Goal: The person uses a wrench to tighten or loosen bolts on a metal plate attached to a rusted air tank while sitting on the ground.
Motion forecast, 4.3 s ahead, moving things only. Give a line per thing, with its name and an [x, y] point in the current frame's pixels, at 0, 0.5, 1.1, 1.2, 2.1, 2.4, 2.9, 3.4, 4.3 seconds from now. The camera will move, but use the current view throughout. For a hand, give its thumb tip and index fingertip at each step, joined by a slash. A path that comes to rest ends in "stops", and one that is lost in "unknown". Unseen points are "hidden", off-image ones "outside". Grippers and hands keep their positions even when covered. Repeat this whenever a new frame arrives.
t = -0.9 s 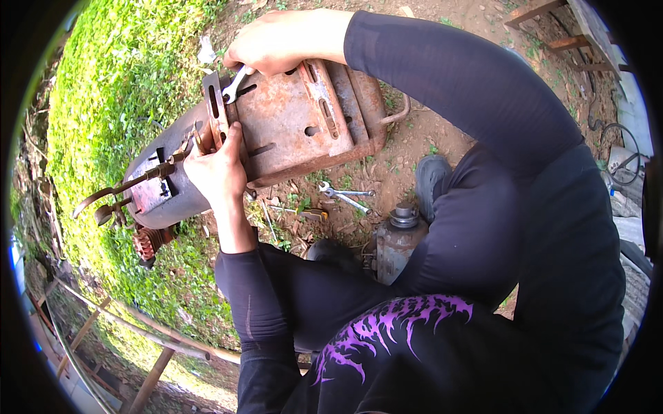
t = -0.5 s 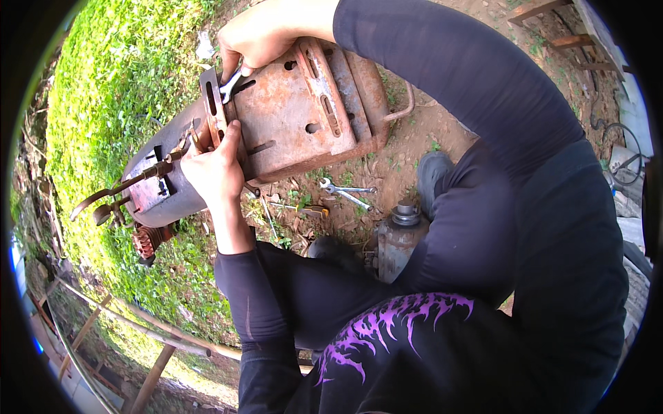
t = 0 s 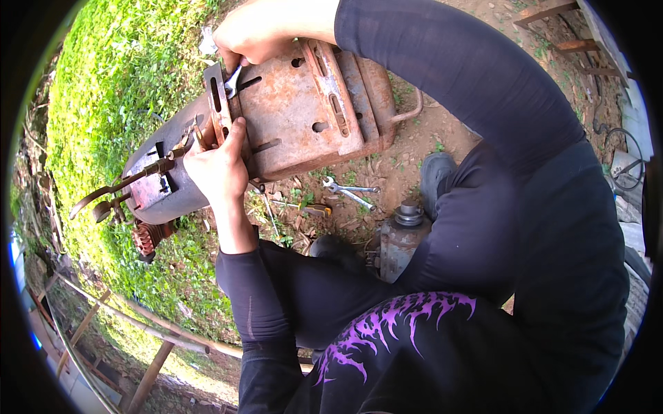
silver open-end wrench: [234, 78] [232, 78] [240, 63] [238, 63] [221, 58] [216, 57] hidden hidden hidden
right hand: [243, 56]/[243, 53] [250, 67]/[229, 56] [220, 16]/[217, 25] [231, 7]/[232, 20] [178, 30]/[179, 42] [190, 38]/[191, 48] [183, 47]/[181, 56] [256, 9]/[248, 15] [272, 4]/[249, 22]

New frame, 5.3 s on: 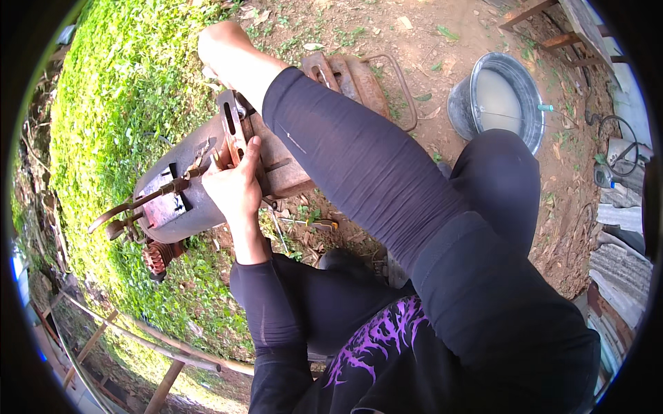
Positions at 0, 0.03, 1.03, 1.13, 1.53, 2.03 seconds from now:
silver open-end wrench: hidden hidden [291, 74] [294, 69] [280, 69] [253, 89]
left hand: [254, 141]/[243, 138] [256, 138]/[244, 136] [268, 135]/[264, 137] [267, 133]/[263, 136] [266, 135]/[261, 134] [250, 136]/[244, 133]
right hand: [207, 46]/[206, 58] [211, 41]/[211, 53] [308, 16]/[297, 25] [309, 15]/[299, 24] [288, 10]/[278, 26] [246, 51]/[256, 55]

